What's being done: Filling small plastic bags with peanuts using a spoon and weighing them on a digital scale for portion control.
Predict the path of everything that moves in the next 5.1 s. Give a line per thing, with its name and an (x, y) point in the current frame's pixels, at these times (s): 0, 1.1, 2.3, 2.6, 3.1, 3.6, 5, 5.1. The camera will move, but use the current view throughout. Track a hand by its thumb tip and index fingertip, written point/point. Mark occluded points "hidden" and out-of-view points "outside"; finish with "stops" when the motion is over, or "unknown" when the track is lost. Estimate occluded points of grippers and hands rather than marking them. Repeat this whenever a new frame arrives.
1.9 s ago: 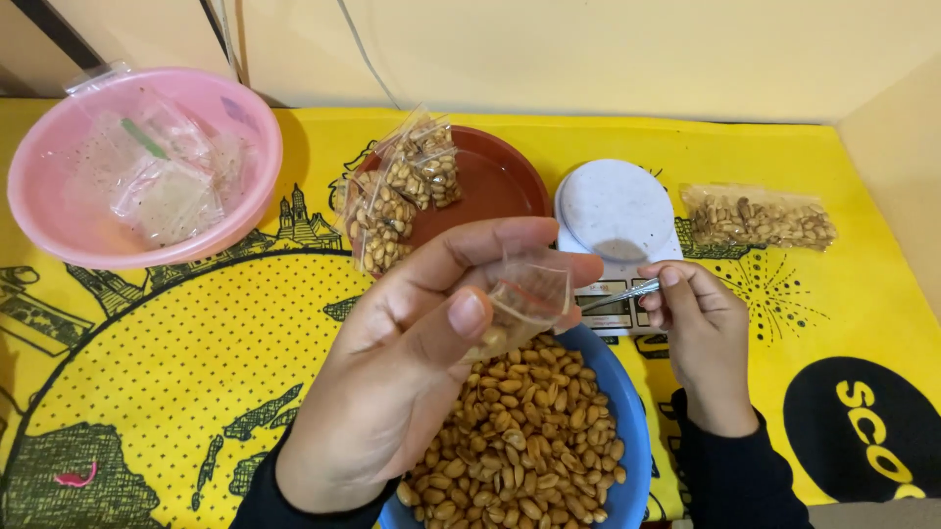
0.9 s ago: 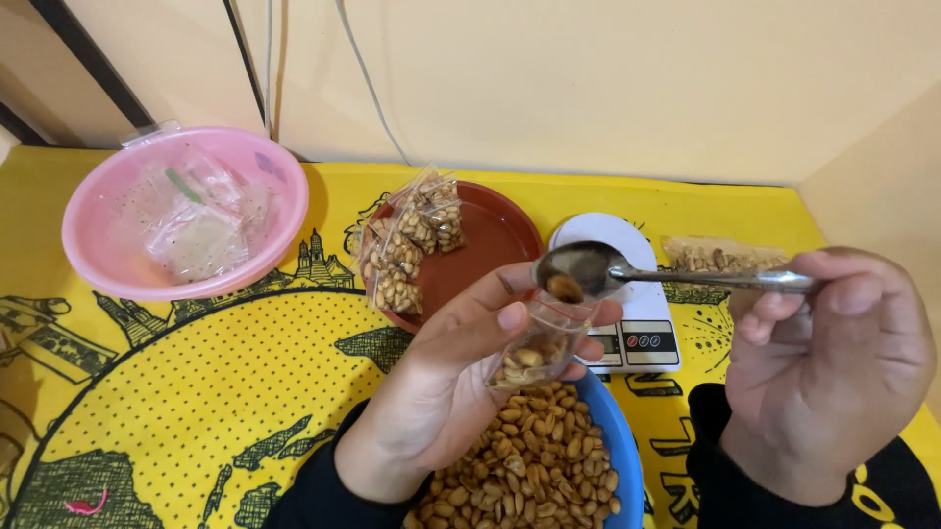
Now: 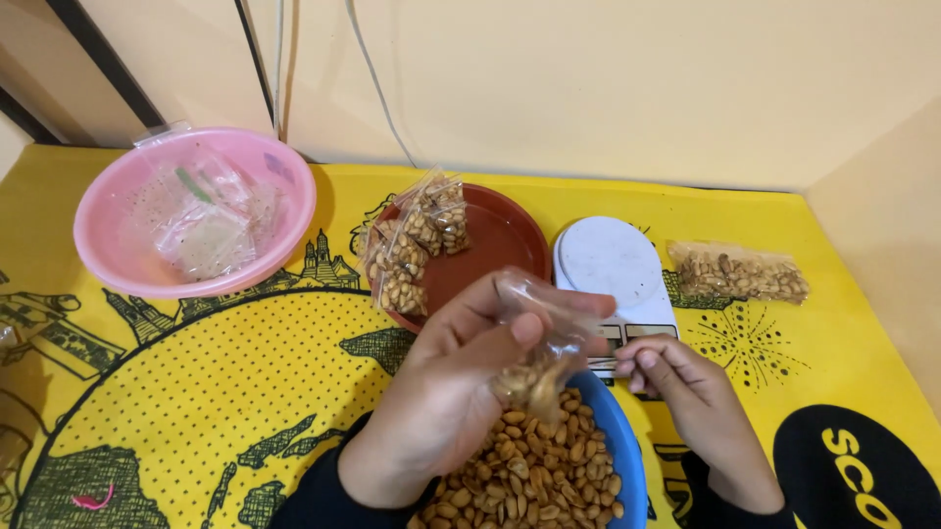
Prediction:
small clear zip bag of peanuts: (541, 353) (577, 353) (594, 364) stops
left hand: (539, 322)/(569, 316) (576, 347)/(553, 348) (576, 350)/(570, 352) (577, 345)/(574, 346) (597, 370)/(585, 345) (586, 350)/(585, 356) (577, 352)/(588, 350) (582, 358)/(590, 348)
right hand: (642, 359)/(617, 358) (603, 392)/(593, 374) (606, 351)/(610, 342) (612, 352)/(616, 346) (621, 360)/(620, 361) (598, 360)/(600, 337) stops

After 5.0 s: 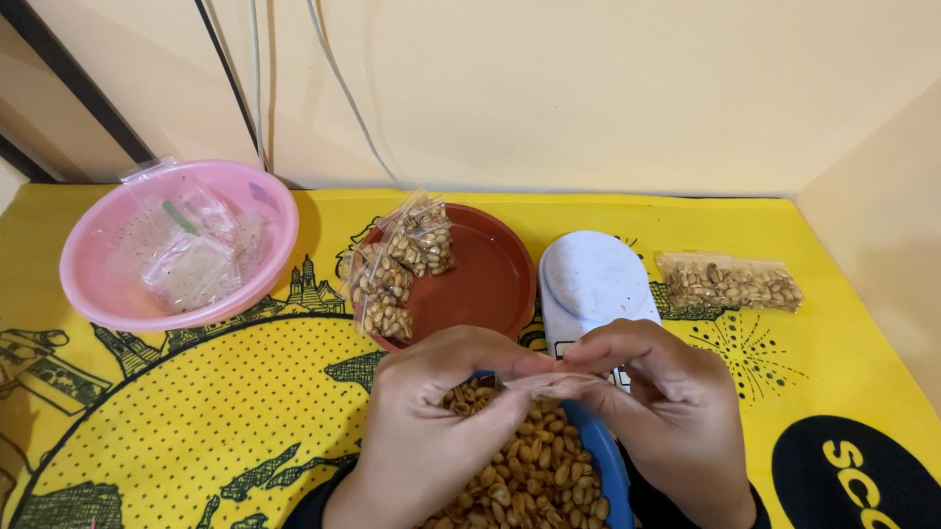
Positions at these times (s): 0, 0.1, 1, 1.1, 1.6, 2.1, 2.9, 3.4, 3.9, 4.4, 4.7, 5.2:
small clear zip bag of peanuts: (551, 386) (555, 387) (560, 390) (556, 398) (560, 385) (554, 383) (559, 384) (553, 376) (554, 382) (547, 394) (549, 404) (652, 345)
left hand: (537, 374)/(546, 372) (540, 381)/(547, 370) (550, 386)/(553, 369) (549, 387)/(554, 374) (537, 376)/(549, 367) (535, 371)/(549, 365) (536, 379)/(555, 370) (518, 372)/(539, 361) (529, 373)/(542, 368) (548, 385)/(538, 384) (527, 378)/(513, 383) (518, 384)/(496, 317)
right hand: (566, 382)/(577, 359) (571, 377)/(576, 356) (560, 392)/(568, 374) (564, 394)/(569, 373) (579, 373)/(578, 353) (576, 364)/(579, 361) (560, 371)/(569, 372) (571, 359)/(592, 364) (585, 360)/(585, 358) (564, 394)/(568, 389) (582, 391)/(585, 386) (717, 339)/(721, 333)

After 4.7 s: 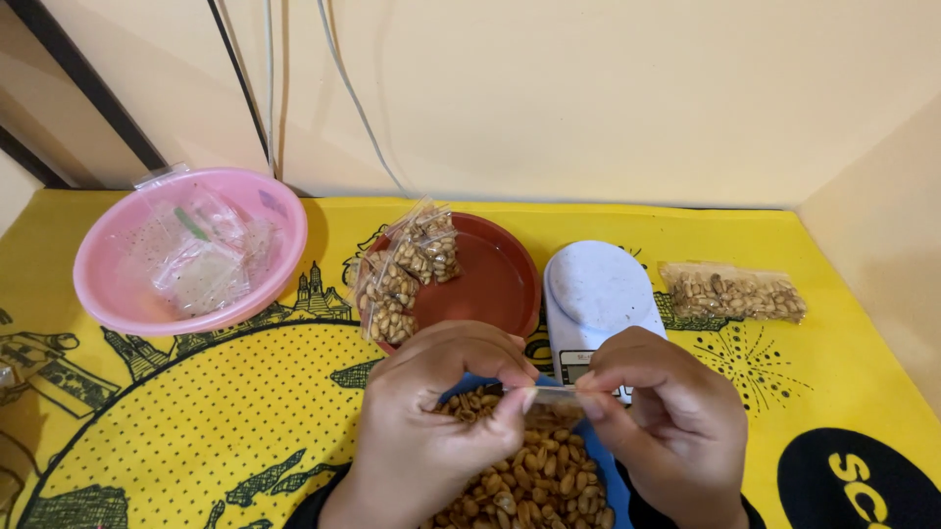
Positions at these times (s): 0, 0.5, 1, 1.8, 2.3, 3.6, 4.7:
small clear zip bag of peanuts: (554, 407) (655, 351) (568, 352) (562, 371) (569, 370) (564, 365) (556, 378)
left hand: (534, 381)/(520, 386) (524, 387)/(503, 321) (540, 386)/(528, 333) (547, 378)/(540, 354) (551, 381)/(538, 367) (553, 384)/(539, 347) (540, 368)/(519, 344)
right hand: (587, 395)/(590, 390) (720, 345)/(723, 339) (615, 363)/(622, 360) (575, 368)/(571, 354) (588, 359)/(594, 334) (578, 378)/(579, 341) (575, 376)/(577, 356)

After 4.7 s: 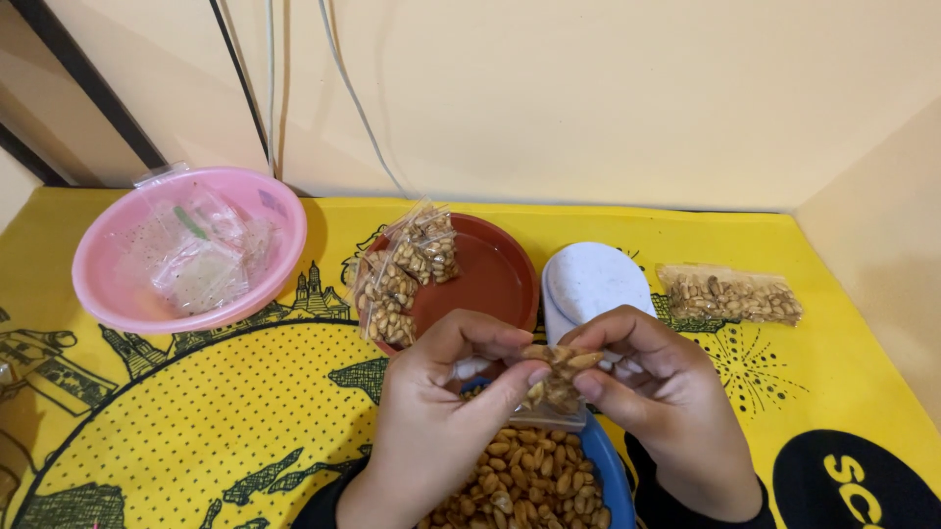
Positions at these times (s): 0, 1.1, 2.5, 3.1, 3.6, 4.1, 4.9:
small clear zip bag of peanuts: (556, 379) (540, 372) (519, 360) (545, 369) (555, 367) (543, 361) (541, 360)
left hand: (540, 368)/(520, 345) (557, 376)/(547, 354) (543, 362)/(546, 349) (545, 371)/(533, 358) (544, 370)/(545, 356) (555, 380)/(546, 349) (558, 387)/(547, 350)
right hand: (574, 377)/(577, 358) (578, 358)/(573, 356) (557, 377)/(558, 369) (552, 388)/(559, 355) (571, 369)/(564, 369) (567, 377)/(570, 365) (576, 365)/(578, 335)

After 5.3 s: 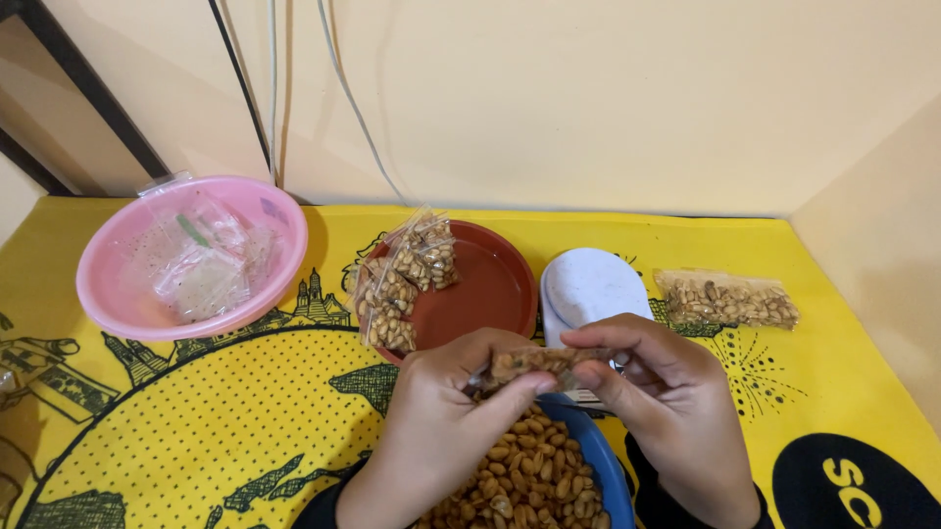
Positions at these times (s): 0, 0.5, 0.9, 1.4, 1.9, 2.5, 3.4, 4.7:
small clear zip bag of peanuts: (541, 367) (562, 380) (564, 374) (565, 378) (563, 379) (531, 376) stops
left hand: (549, 377)/(542, 360) (551, 383)/(561, 375) (549, 384)/(537, 369) (538, 372)/(543, 361) (546, 382)/(549, 370) (530, 369)/(533, 357) (539, 377)/(531, 361) (543, 383)/(531, 350)
right hand: (578, 368)/(568, 342) (556, 385)/(552, 366) (563, 370)/(570, 382) (557, 377)/(567, 381) (568, 384)/(572, 370) (580, 369)/(574, 349) (579, 366)/(587, 362) (564, 379)/(563, 359)

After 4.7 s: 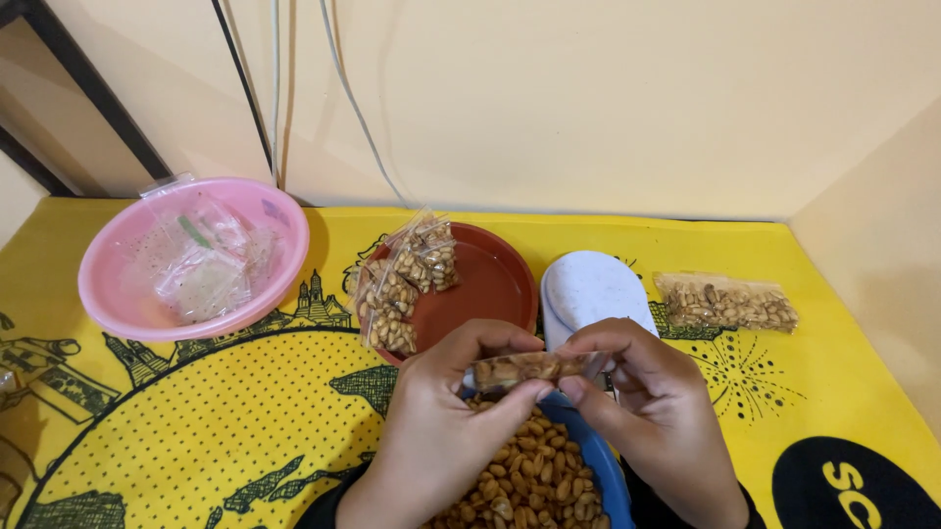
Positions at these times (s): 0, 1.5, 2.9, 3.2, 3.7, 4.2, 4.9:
left hand: (544, 384)/(532, 351) (553, 390)/(533, 330) (553, 393)/(547, 362) (541, 383)/(544, 370) (534, 381)/(530, 367) (539, 398)/(530, 370) (549, 384)/(550, 370)
right hand: (565, 380)/(564, 361) (561, 377)/(570, 376) (562, 380)/(559, 354) (569, 377)/(569, 369) (567, 379)/(563, 363) (580, 382)/(592, 373) (575, 381)/(583, 357)

